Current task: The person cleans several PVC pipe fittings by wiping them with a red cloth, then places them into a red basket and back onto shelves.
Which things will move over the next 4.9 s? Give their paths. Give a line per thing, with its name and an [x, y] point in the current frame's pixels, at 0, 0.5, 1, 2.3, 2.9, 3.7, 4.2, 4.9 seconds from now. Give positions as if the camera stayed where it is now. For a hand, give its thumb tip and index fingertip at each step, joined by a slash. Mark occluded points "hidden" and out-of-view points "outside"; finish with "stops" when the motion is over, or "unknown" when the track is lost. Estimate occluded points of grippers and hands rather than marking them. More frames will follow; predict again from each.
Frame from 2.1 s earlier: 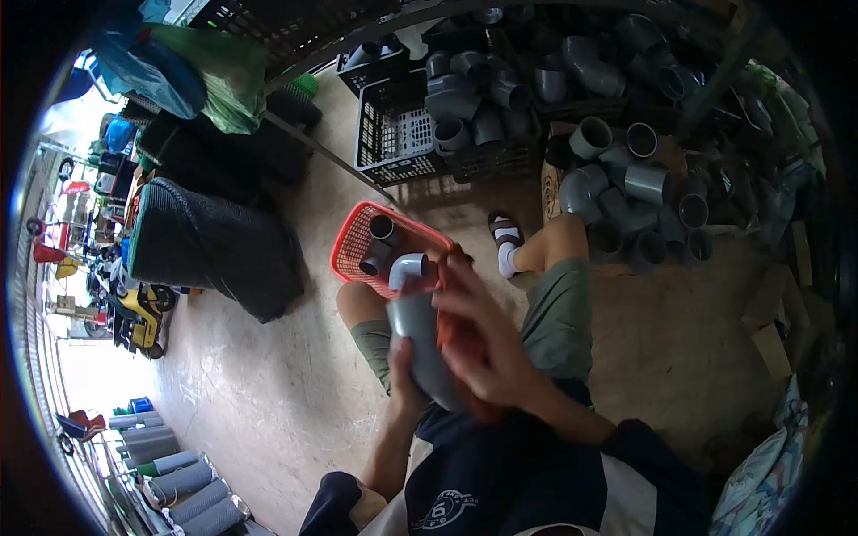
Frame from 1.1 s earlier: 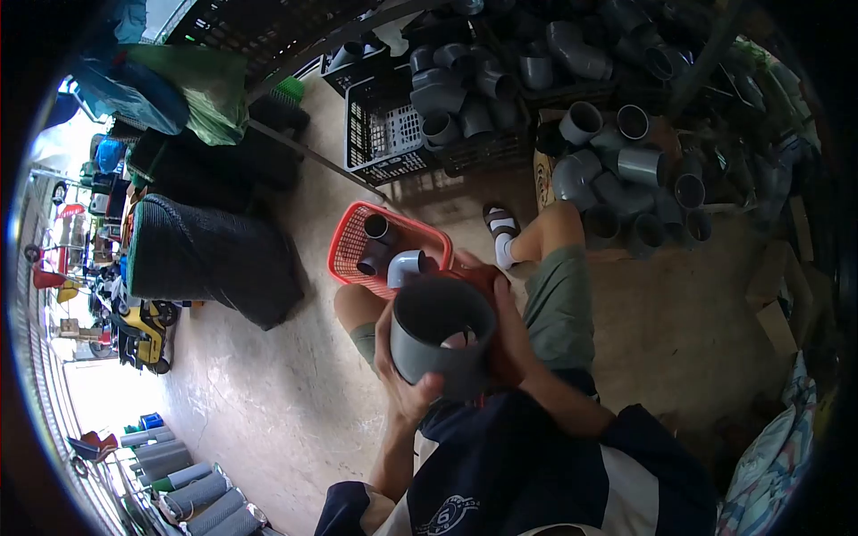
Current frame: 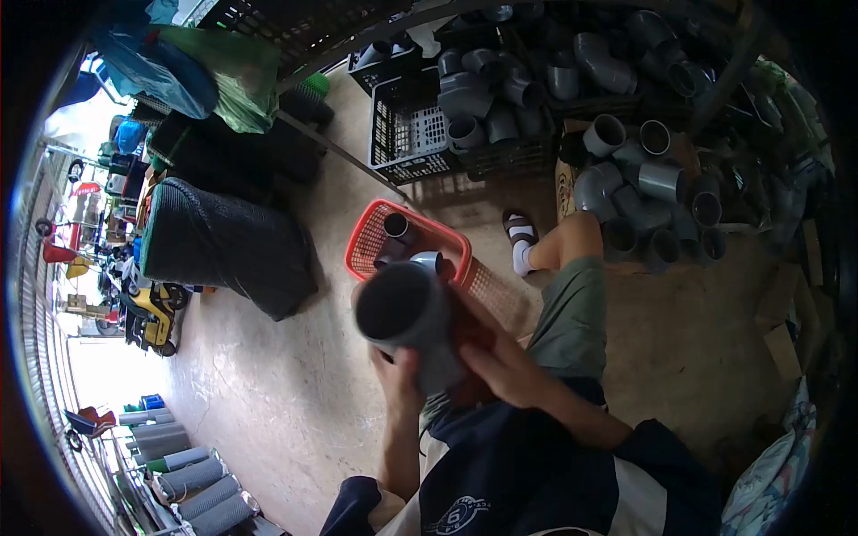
gray PVC angled pipe fitting: [409, 324] [448, 366] [410, 319] [609, 167] [634, 178] stops
red cloth: [466, 342] [491, 310] [509, 347] [531, 310] [537, 302] [470, 306] [485, 257] [502, 216]
left hand: [401, 349]/[400, 307] [397, 367]/[420, 318] [387, 337]/[402, 294] [611, 157]/[602, 161] [616, 165]/[612, 155] [417, 296]/[432, 283] [433, 315]/[437, 308] [412, 276]/[416, 283]
right hand: [459, 350]/[454, 288] [475, 320]/[459, 259] [497, 345]/[493, 296] [540, 286]/[519, 295] [544, 283]/[526, 291] [506, 263]/[455, 282] [495, 227]/[471, 233] [522, 208]/[499, 206]

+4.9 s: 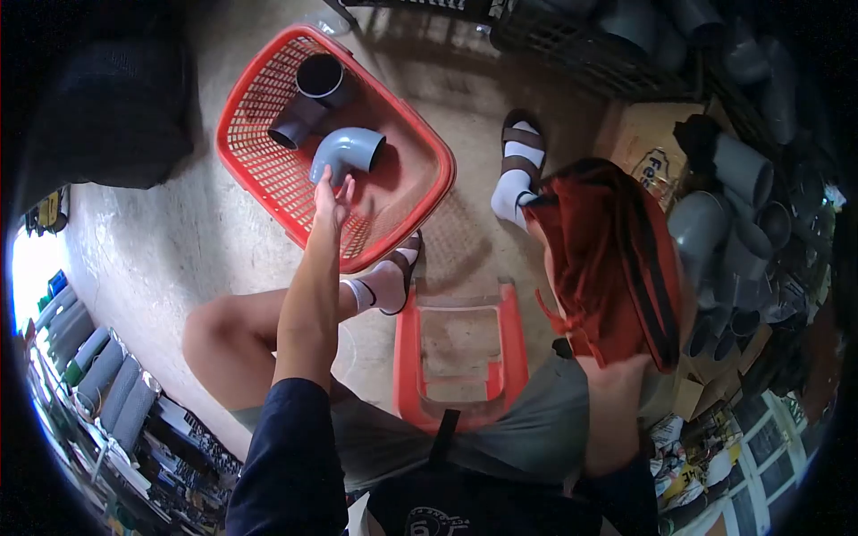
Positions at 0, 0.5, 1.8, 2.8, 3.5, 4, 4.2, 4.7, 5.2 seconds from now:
red cloth: [610, 261] [599, 255] outside outside outside [374, 519] outside outside outside
glossy gray PVC elbow: [345, 149] [358, 168] outside [361, 517] [327, 520] [355, 514] [304, 501] [364, 482] [426, 491]
left hand: [328, 166]/[332, 173] [340, 170]/[347, 168] outside outside/[365, 530] outside outside/[365, 534] outside/[297, 512] [357, 518]/[354, 507] outside/[375, 534]
right hand: [659, 286]/[621, 242] [666, 235]/[620, 191] outside outside outside [341, 530]/[319, 498] outside outside outside

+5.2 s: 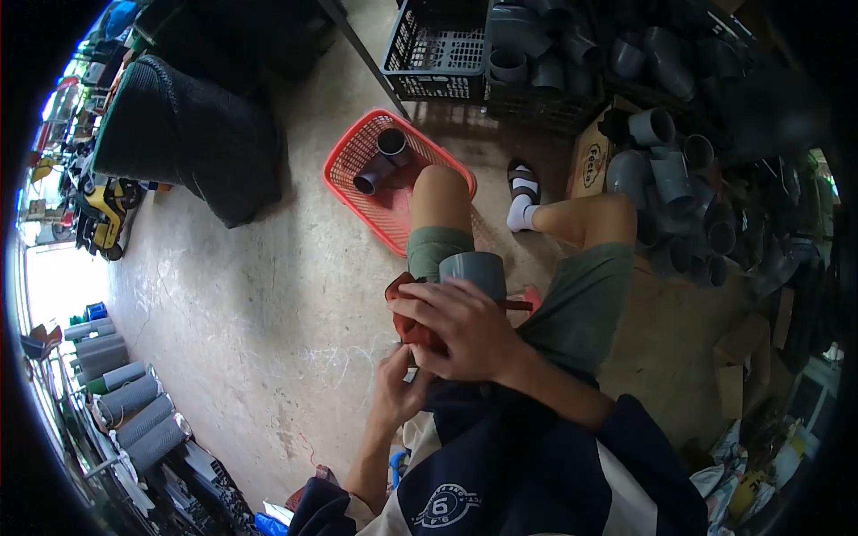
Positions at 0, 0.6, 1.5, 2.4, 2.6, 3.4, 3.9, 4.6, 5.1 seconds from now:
red cloth: [413, 315] [449, 316] [444, 295] [471, 241] [450, 258] [422, 301] [435, 258] [461, 293] [478, 370]
glossy gray PVC elbow: [469, 288] [443, 353] [401, 296] [433, 270] [410, 273] [406, 251] [425, 283] [427, 289] [448, 400]
left hand: [431, 368]/[427, 357] [427, 387]/[426, 385] [387, 326]/[397, 323] [426, 314]/[446, 291] [409, 321]/[431, 294] [359, 267]/[392, 246] [420, 283]/[421, 278] [401, 275]/[409, 301] [435, 398]/[435, 376]
right hand: [417, 347]/[396, 303] [459, 330]/[439, 304] [389, 246]/[392, 243] [465, 230]/[460, 207] [444, 245]/[441, 218] [428, 325]/[397, 282] [414, 233]/[411, 231] [444, 292]/[428, 253] [445, 363]/[415, 313]

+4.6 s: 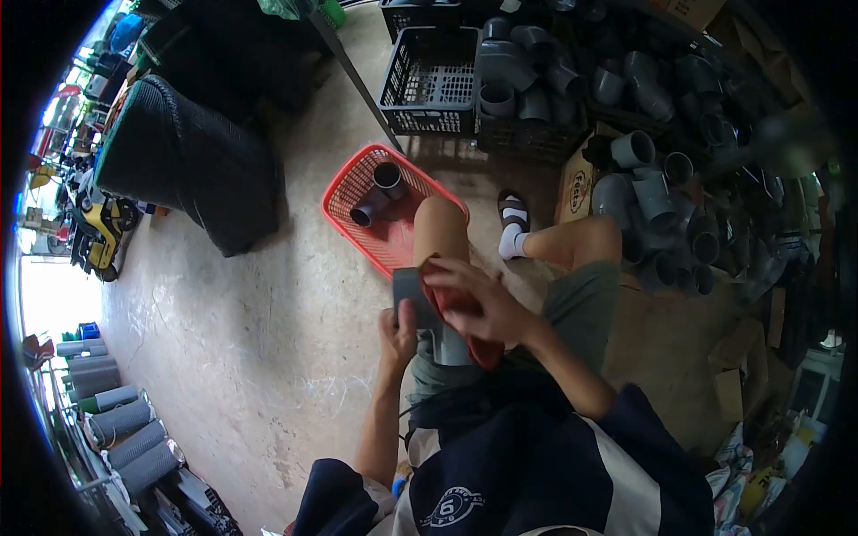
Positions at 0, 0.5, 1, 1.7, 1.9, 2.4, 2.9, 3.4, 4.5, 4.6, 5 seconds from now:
red cloth: [463, 311] [483, 376] [517, 361] [496, 337] [515, 314] [558, 251] [559, 282] [493, 300] [536, 335] [549, 326] [514, 321]
glossy gray PVC elbow: [429, 311] [455, 409] [435, 348] [442, 352] [449, 357] [481, 313] [473, 284] [441, 292] [493, 263] [508, 277] [531, 383]
left hand: [405, 298]/[412, 323] [443, 407]/[442, 388] [376, 357]/[415, 329] [465, 369]/[461, 344] [410, 379]/[431, 357] [456, 353]/[473, 319] [556, 368]/[507, 311] [428, 324]/[464, 266] [413, 302]/[476, 255] [423, 309]/[484, 264] [509, 387]/[522, 352]
right hand: [447, 311]/[432, 276] [454, 370]/[425, 326] [499, 380]/[492, 311] [480, 340]/[477, 301] [492, 295]/[457, 309] [592, 280]/[561, 224] [518, 318]/[544, 268] [489, 351]/[470, 297] [567, 325]/[537, 301] [574, 298]/[537, 279] [524, 333]/[484, 323]

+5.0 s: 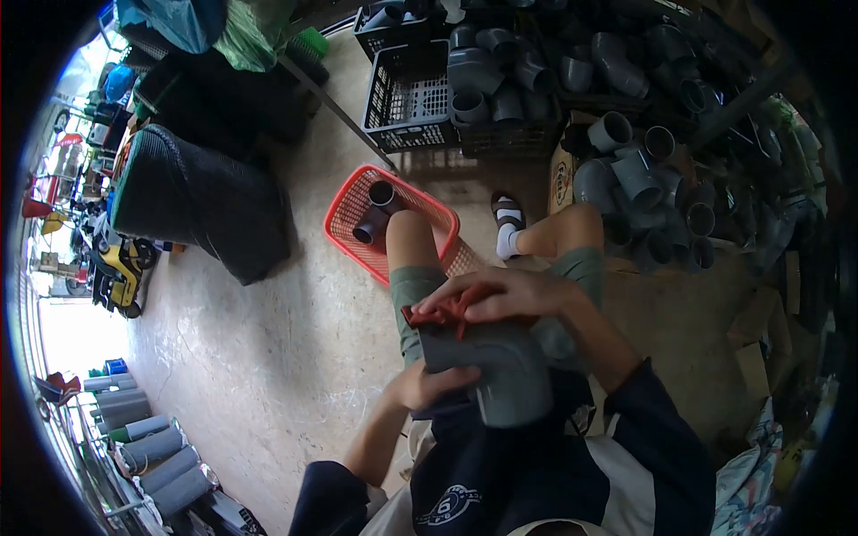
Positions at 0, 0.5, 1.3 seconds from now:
red cloth: [456, 308] [458, 315] [501, 311]
glossy gray PVC elbow: [493, 368] [493, 362] [478, 360]
left hand: [469, 372]/[484, 340] [479, 407]/[501, 390] [451, 365]/[465, 332]
right hand: [463, 318]/[431, 313] [424, 306]/[420, 319] [500, 347]/[459, 306]

